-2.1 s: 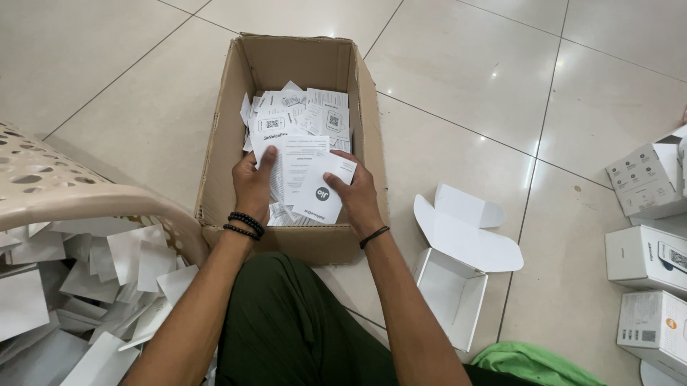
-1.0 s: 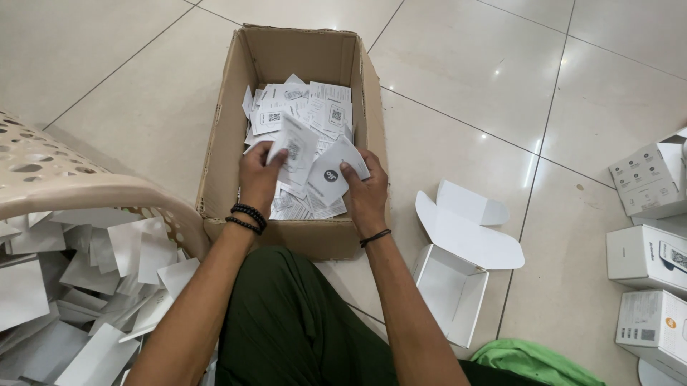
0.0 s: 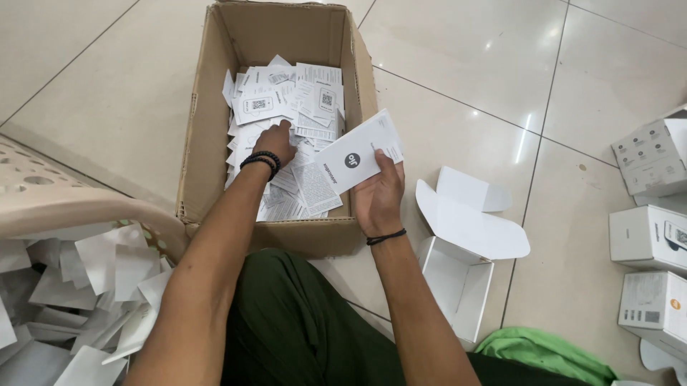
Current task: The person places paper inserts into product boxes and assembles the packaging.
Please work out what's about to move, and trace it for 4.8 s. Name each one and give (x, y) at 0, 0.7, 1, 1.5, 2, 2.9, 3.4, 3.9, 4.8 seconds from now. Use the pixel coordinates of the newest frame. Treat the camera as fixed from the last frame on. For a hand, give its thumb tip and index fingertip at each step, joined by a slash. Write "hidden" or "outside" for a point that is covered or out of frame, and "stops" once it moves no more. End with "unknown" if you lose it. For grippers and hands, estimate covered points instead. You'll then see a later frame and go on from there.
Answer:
white Jio logo booklet: (360, 153) (422, 181) (447, 237) (436, 276) stops
small printed paper slip: hidden (378, 157) (449, 219) (411, 259) stops
white cardboard insert with round holes: hidden hidden hidden hidden (119, 245) (69, 250) (47, 292) (358, 214) (532, 292)
left hand: (292, 149)/(286, 128) (377, 156)/(377, 145) (433, 220)/(437, 214) (425, 208)/(423, 202) (230, 244)/(224, 229) (35, 265)/(24, 263) outside (299, 217)/(289, 195) (643, 368)/(656, 350)
right hand: (382, 149)/(379, 132) (444, 172)/(444, 165) (452, 229)/(462, 216) (431, 258)/(460, 230) (296, 228)/(295, 202) (236, 264)/(229, 242) (197, 297)/(199, 236) (310, 256)/(320, 213) outside/(685, 385)

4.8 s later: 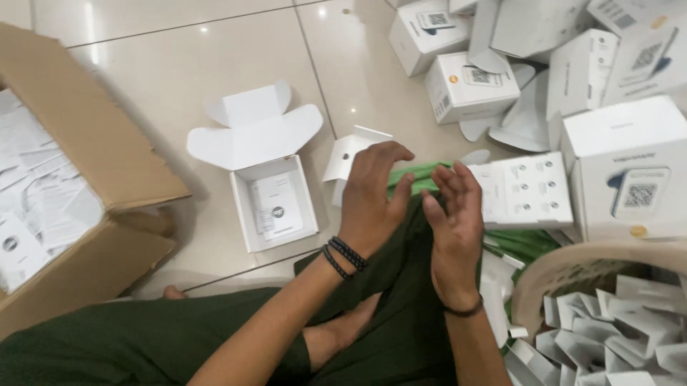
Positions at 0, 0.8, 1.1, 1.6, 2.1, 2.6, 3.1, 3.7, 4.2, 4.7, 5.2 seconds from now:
white cardboard insert with round holes: (352, 159) (352, 159) (352, 159) (352, 159) (352, 159) (352, 159) (352, 159) (352, 159) (352, 159) (343, 165) (334, 242)
white cardboard insert with oval slot: hidden hidden hidden outside (542, 207) (229, 232) (107, 177) (191, 219) (198, 218) (202, 205) (202, 205)
small white sachet: hidden hidden hidden (677, 320) (497, 222) (176, 196) hidden hidden hidden hidden hidden
left hand: (409, 177)/(407, 157) (624, 301)/(634, 274) (622, 298)/(647, 282) (658, 263)/(652, 240) (425, 196)/(416, 178) (246, 201)/(245, 198) (233, 191)/(224, 202) (233, 204)/(225, 193) (258, 203)/(252, 191) (365, 211)/(356, 193) (314, 214)/(288, 143)
right hand: (427, 199)/(454, 164) outside outside outside (500, 234)/(505, 209) (168, 208)/(169, 171) (247, 162)/(262, 120) (273, 186)/(259, 165) (297, 176)/(285, 153) (361, 149)/(364, 133) (327, 156)/(319, 163)

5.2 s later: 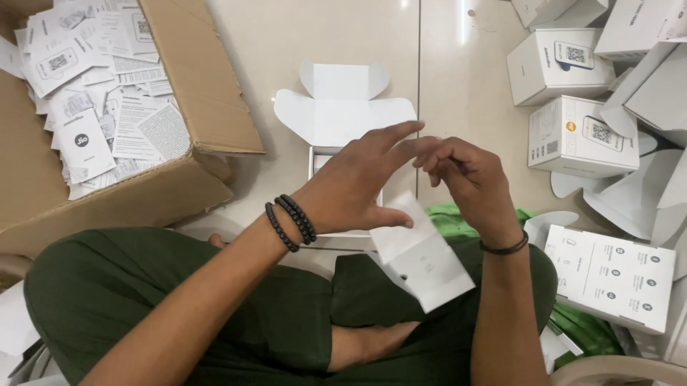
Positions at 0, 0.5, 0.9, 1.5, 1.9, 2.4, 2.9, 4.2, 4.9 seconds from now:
white product box with hinged lid: (341, 161) (341, 161) (341, 161) (341, 161) (341, 161) (341, 161) (347, 175) (359, 146) (367, 132)
white cardboard insert with round holes: (421, 257) (375, 266) (370, 205) (366, 188) (360, 189) (352, 189) (348, 181) hidden hidden
left hand: (409, 218)/(430, 136) (349, 251)/(390, 203) (336, 189)/(336, 177) (348, 209)/(320, 148) (339, 223)/(320, 156) (325, 211)/(330, 152) (321, 126)/(277, 107) (302, 109)/(324, 95) (327, 132)/(325, 135)
right hand: (442, 160)/(430, 165) (420, 165)/(413, 157) (429, 181)/(415, 165) (395, 180)/(393, 162) (386, 184)/(386, 168) (370, 226)/(376, 166) (425, 140)/(414, 134) (464, 132)/(421, 102) (415, 142)/(410, 121)

